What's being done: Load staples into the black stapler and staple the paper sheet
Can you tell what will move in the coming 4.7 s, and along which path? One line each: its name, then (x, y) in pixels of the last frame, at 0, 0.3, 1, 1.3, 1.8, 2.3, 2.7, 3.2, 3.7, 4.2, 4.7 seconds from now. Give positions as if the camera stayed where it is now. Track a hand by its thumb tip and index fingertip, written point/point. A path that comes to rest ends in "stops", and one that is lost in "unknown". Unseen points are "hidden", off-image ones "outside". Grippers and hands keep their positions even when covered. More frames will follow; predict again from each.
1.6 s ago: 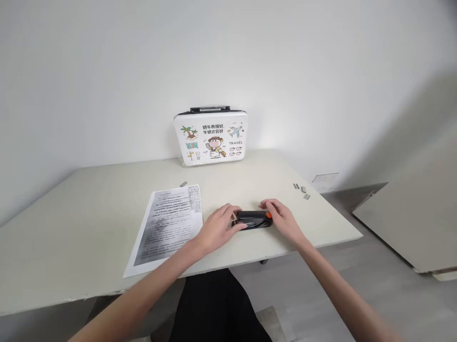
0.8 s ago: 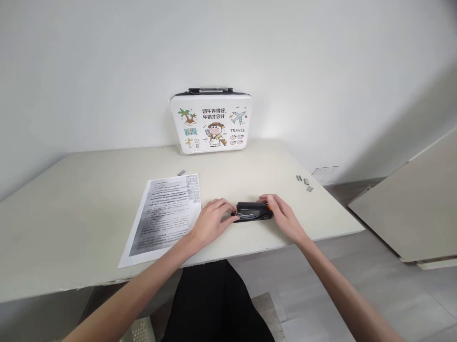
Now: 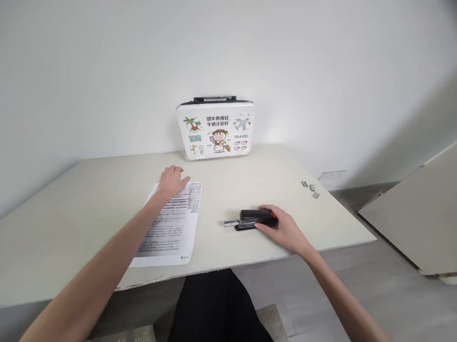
short strip of staples: hidden hidden (205, 182) (195, 174) (213, 177) (216, 182) stops
left hand: (189, 176)/(185, 171) (190, 178)/(189, 180) (205, 184)/(207, 181) (197, 175)/(199, 175) (216, 179)/(218, 179) (218, 181)/(217, 183) (218, 191)/(219, 187) (239, 223)/(241, 219) stops

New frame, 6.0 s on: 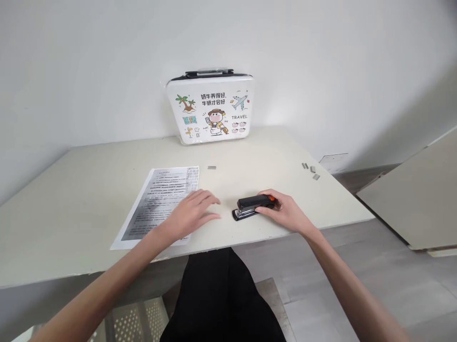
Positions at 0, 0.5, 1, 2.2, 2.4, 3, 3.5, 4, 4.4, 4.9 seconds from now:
black stapler with orange button: (254, 206) (254, 207) (256, 206) (243, 210) (243, 210) (244, 209) (244, 209) (242, 208) (250, 209) (258, 204)
printed paper sheet: (161, 204) (170, 222) (202, 233) (209, 233) (211, 232) (214, 231) (215, 232) (216, 230) (199, 241) (184, 235)
left hand: (220, 216)/(220, 208) (178, 258)/(199, 237) (228, 283)/(240, 253) (242, 225)/(240, 196) (244, 225)/(242, 196) (245, 224)/(242, 196) (245, 223)/(242, 196) (246, 225)/(240, 195) (228, 230)/(226, 201) (168, 254)/(174, 226)
right hand: (257, 208)/(257, 200) (257, 209)/(257, 201) (257, 210)/(259, 204) (228, 196)/(225, 194) (228, 196)/(226, 194) (227, 196)/(227, 196) (231, 196)/(227, 190) (230, 195)/(225, 189) (258, 206)/(253, 202) (259, 209)/(262, 200)

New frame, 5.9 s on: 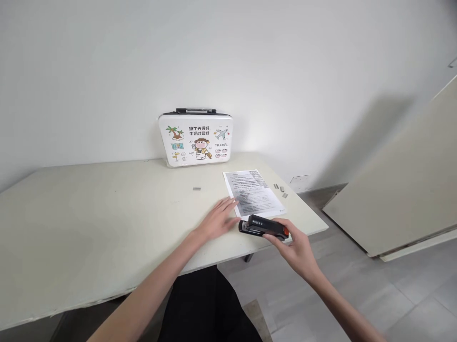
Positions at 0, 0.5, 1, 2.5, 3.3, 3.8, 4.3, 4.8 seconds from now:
black stapler with orange button: (264, 228) (205, 230) (198, 230) (207, 236) (221, 227) (205, 214) (182, 194) (181, 191)
long strip of staples: hidden hidden hidden (190, 229) (181, 233) (175, 236) (169, 237) (183, 236)
left hand: (241, 219)/(241, 203) (178, 234)/(181, 223) (170, 232)/(171, 222) (185, 222)/(194, 219) (193, 231)/(199, 216) (176, 227)/(182, 219) (165, 230)/(170, 223) (171, 221)/(186, 222)
right hand: (267, 234)/(270, 225) (208, 235)/(211, 225) (216, 218)/(210, 218) (222, 240)/(204, 245) (241, 230)/(222, 227) (210, 217)/(211, 210) (187, 197)/(189, 191) (184, 240)/(178, 237)

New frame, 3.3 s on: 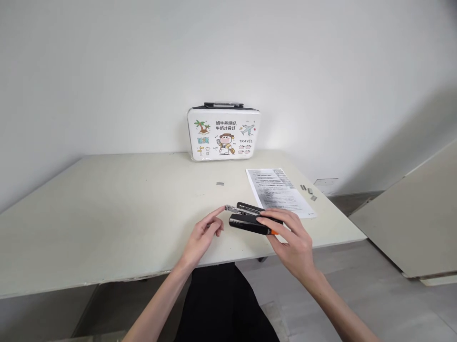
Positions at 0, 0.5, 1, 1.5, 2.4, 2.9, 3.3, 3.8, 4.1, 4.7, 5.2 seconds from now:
black stapler with orange button: (253, 219) (232, 205) (207, 184) (209, 182) (199, 176) (191, 173) (195, 178) stops
printed paper sheet: (276, 192) (276, 192) (276, 192) (276, 192) (276, 192) (276, 192) (276, 192) (275, 192) (271, 198) (233, 226) (191, 239)
long strip of staples: (209, 222) (204, 224) (197, 224) (210, 225) (323, 198) (328, 199) (321, 201) (318, 205) stops
left hand: (221, 221)/(225, 207) (205, 215)/(209, 209) (193, 217)/(198, 211) (199, 210)/(213, 211) (225, 183)/(225, 183) (216, 178)/(214, 171) (185, 190)/(185, 174) (154, 203)/(147, 192) (154, 204)/(150, 195) (159, 208)/(156, 201) (167, 213)/(159, 202)
right hand: (273, 225)/(256, 220) (237, 209)/(237, 202) (210, 188)/(212, 182) (211, 229)/(206, 225) (320, 197)/(324, 199) (320, 196)/(323, 197) (320, 204)/(323, 198) (279, 208)/(276, 197) (274, 217)/(271, 204) (234, 253)/(231, 232) (179, 269)/(185, 248)

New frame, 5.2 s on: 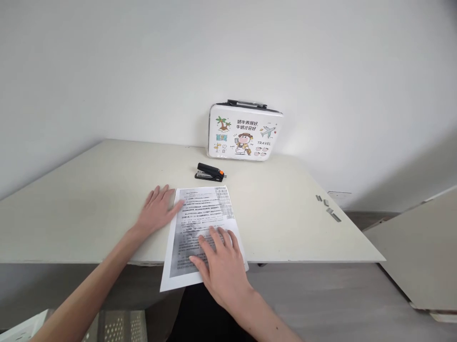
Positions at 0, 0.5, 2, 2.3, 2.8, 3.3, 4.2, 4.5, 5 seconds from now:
black stapler with orange button: (209, 173) (209, 173) (210, 176) (225, 178) (273, 211) (279, 213) stops
printed paper sheet: (204, 232) (195, 233) (201, 216) stops
short strip of staples: (226, 176) (226, 176) (226, 176) (226, 176) (226, 176) (226, 176) (226, 176) (226, 172) (248, 191)
left hand: (181, 202)/(173, 191) (178, 202)/(171, 191) (178, 205)/(174, 195) (177, 203)/(173, 194) (179, 199)/(173, 190) (231, 210)/(233, 204) (241, 198)/(240, 195) (227, 173)/(227, 173) (250, 192)/(250, 194)
right hand: (191, 259)/(197, 240) (200, 263)/(193, 253) (214, 179)/(217, 173) (231, 182)/(234, 177) (283, 216)/(282, 210) (298, 205)/(288, 207) (298, 205)/(287, 209) (298, 205)/(288, 210) (299, 205)/(290, 212)

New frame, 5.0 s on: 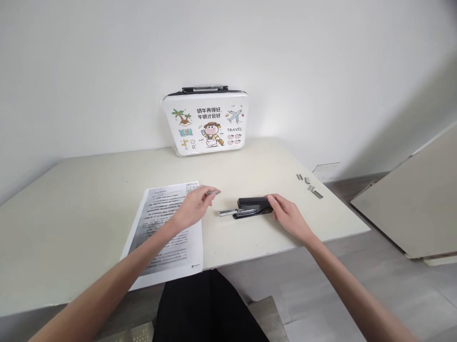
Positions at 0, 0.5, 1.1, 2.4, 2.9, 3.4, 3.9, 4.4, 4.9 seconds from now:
black stapler with orange button: (253, 207) (254, 206) (253, 207) (253, 219) (253, 219) (253, 221) (256, 221) (248, 224) (242, 225)
printed paper sheet: (165, 231) (165, 231) (165, 231) (165, 231) (165, 231) (173, 237) (200, 245) (206, 245) (212, 248)
short strip of staples: (215, 192) (220, 207) (225, 212) hidden hidden hidden hidden hidden hidden
left hand: (215, 193)/(219, 194) (222, 209)/(227, 207) (230, 213)/(232, 212) (241, 236)/(236, 229) (236, 233)/(233, 217) (182, 276)/(202, 253) (208, 292)/(236, 270) (233, 241)/(232, 207) (243, 240)/(239, 208)
right hand: (270, 197)/(265, 205) (270, 196)/(265, 205) (270, 197)/(266, 205) (259, 218)/(259, 212) (258, 219)/(260, 213) (259, 222)/(262, 216) (258, 224)/(265, 219) (241, 198)/(238, 202) (228, 203)/(230, 215)

